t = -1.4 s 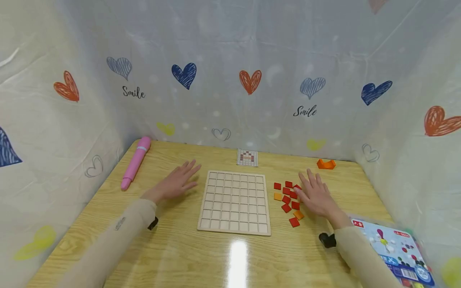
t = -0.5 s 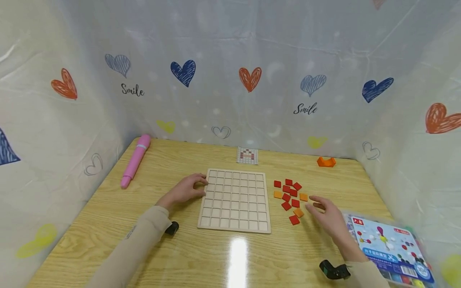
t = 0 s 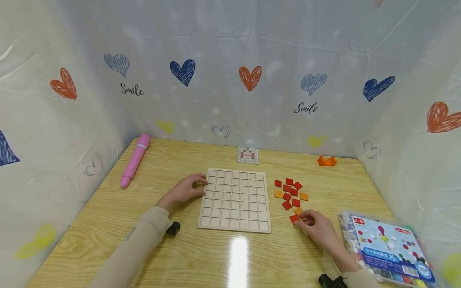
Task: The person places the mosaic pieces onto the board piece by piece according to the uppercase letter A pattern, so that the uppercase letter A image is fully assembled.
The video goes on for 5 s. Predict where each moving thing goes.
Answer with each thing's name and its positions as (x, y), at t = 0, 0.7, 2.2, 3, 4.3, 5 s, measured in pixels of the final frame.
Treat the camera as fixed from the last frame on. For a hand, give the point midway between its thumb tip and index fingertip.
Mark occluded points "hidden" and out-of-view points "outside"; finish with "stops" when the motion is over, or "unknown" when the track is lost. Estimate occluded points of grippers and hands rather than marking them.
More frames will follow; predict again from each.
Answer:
red square mosaic tile: (294, 219) (294, 219) (258, 173) (239, 175) stops
right hand: (295, 220) (293, 222) (257, 175) (239, 175) (235, 174) (234, 175)

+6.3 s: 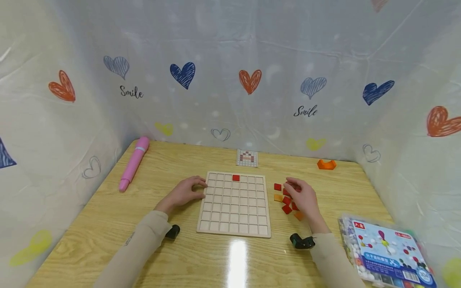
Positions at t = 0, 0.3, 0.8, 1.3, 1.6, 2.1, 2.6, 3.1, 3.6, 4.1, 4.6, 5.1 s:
red square mosaic tile: (297, 189) (297, 189) (297, 189) (296, 188) (296, 189) (297, 189) (297, 188) (296, 187) (298, 185) (295, 182) (274, 180) (251, 182)
right hand: (284, 182) (295, 183) (301, 188) (298, 189) (297, 190) (298, 190) (299, 189) (297, 189) (297, 187) (294, 183) (274, 180) (250, 182)

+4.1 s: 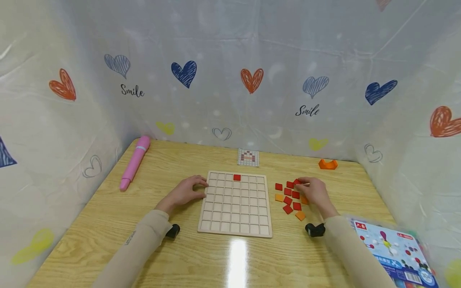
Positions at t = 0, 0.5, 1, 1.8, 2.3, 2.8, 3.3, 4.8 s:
red square mosaic tile: (297, 182) (276, 180) (253, 181) (230, 183) stops
right hand: (296, 183) (275, 180) (252, 182) (229, 183) (227, 184) (230, 182) (251, 182) (289, 208)

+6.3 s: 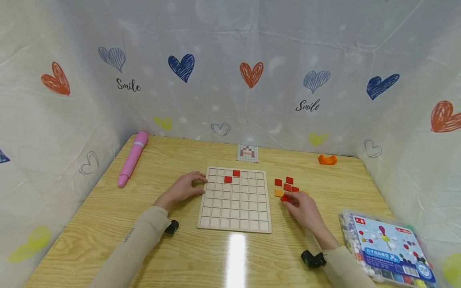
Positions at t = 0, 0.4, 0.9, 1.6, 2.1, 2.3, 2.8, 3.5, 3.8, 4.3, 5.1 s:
red square mosaic tile: (285, 198) (280, 193) (274, 186) (260, 176) (247, 181) stops
right hand: (283, 199) (279, 193) (272, 187) (257, 177) (245, 180) (245, 180) (242, 181) (246, 178) (260, 177) (280, 179) (289, 193)

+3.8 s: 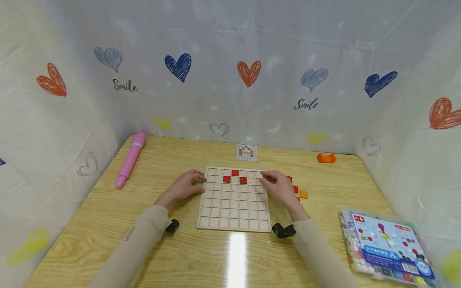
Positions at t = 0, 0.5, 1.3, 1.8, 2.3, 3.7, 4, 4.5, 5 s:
red square mosaic tile: (286, 195) (286, 195) (286, 195) (286, 196) (285, 196) (274, 186) (263, 188) (241, 188) (223, 188)
right hand: (259, 176) (279, 178) (288, 192) (287, 195) (286, 196) (274, 187) (262, 189) (240, 189) (221, 187)

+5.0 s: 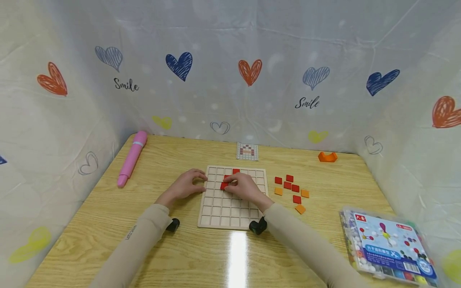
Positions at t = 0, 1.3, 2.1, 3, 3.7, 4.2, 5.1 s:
red square mosaic tile: (297, 199) (297, 199) (297, 199) (297, 199) (296, 199) (294, 199) (289, 194)
right hand: (222, 186) (216, 184) (262, 184) (300, 199) (295, 198) (291, 197) (288, 193)

